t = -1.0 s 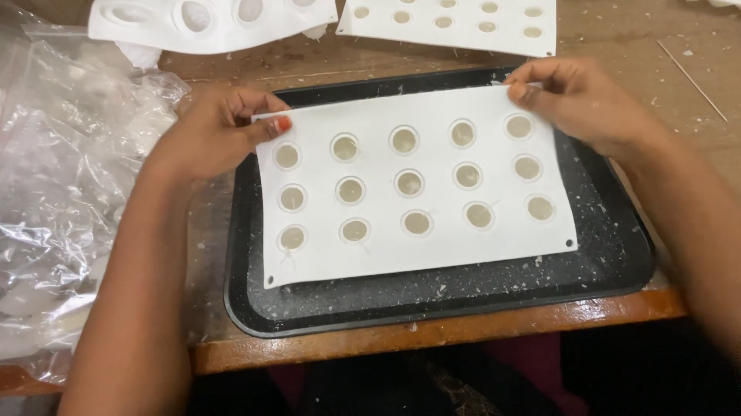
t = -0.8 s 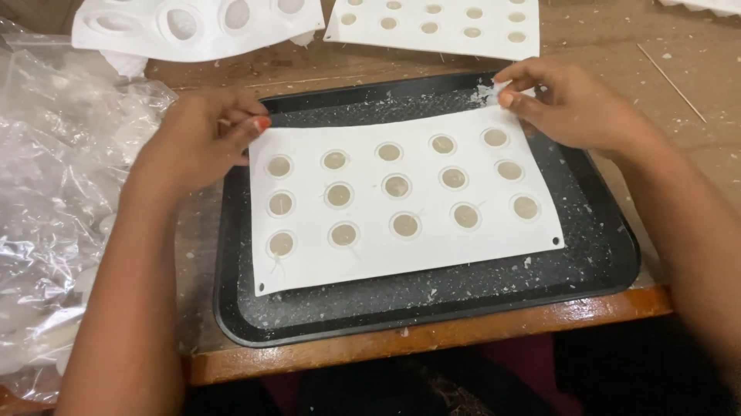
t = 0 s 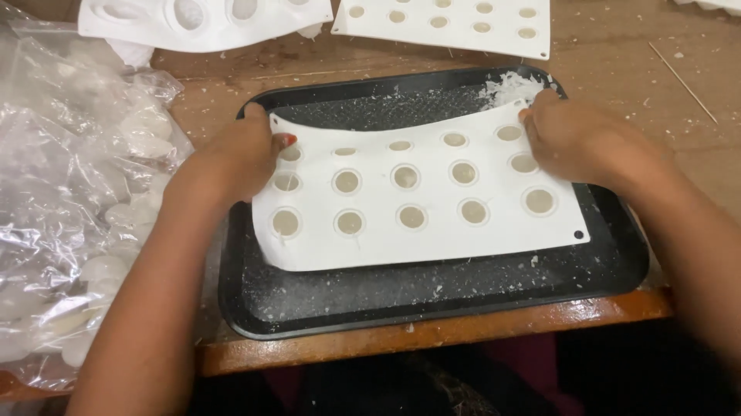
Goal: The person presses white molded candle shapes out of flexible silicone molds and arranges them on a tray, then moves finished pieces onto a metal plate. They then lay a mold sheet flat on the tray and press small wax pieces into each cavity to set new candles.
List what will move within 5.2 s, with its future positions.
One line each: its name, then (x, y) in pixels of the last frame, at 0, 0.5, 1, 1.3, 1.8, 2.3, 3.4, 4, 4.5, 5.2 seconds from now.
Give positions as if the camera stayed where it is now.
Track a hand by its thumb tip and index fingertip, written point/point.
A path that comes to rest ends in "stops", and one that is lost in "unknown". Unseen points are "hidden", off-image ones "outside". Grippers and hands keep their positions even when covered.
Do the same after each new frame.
white silicone candle mold with fifteen round cavities: (411, 183) (415, 170) (410, 183) (403, 176) (406, 192) (409, 189) (410, 200) (410, 198) (411, 197) (405, 193)
left hand: (286, 134)/(255, 133) (280, 124)/(258, 122) (365, 276)/(327, 232) (357, 246)/(341, 232) (358, 264)/(351, 252) (362, 249)/(354, 239) (412, 203)/(398, 151) (402, 192)/(391, 141) (313, 132)/(295, 148) (295, 145)/(294, 140)
right hand: (533, 113)/(550, 132) (538, 108)/(556, 139) (498, 225)/(510, 186) (495, 234)/(500, 223) (511, 256)/(512, 249) (521, 227)/(514, 215) (419, 220)/(419, 155) (423, 208)/(418, 149) (483, 128)/(493, 133) (497, 117)/(486, 115)

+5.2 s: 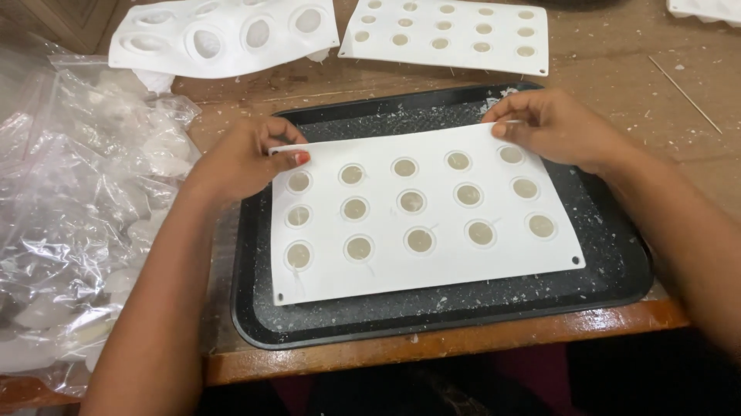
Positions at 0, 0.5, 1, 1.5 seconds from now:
left hand: (306, 159)/(305, 155) (297, 153)/(299, 146) (292, 152)/(288, 164) (303, 131)/(273, 145)
right hand: (501, 129)/(490, 127) (511, 125)/(501, 125) (506, 129)/(511, 125) (536, 115)/(549, 126)

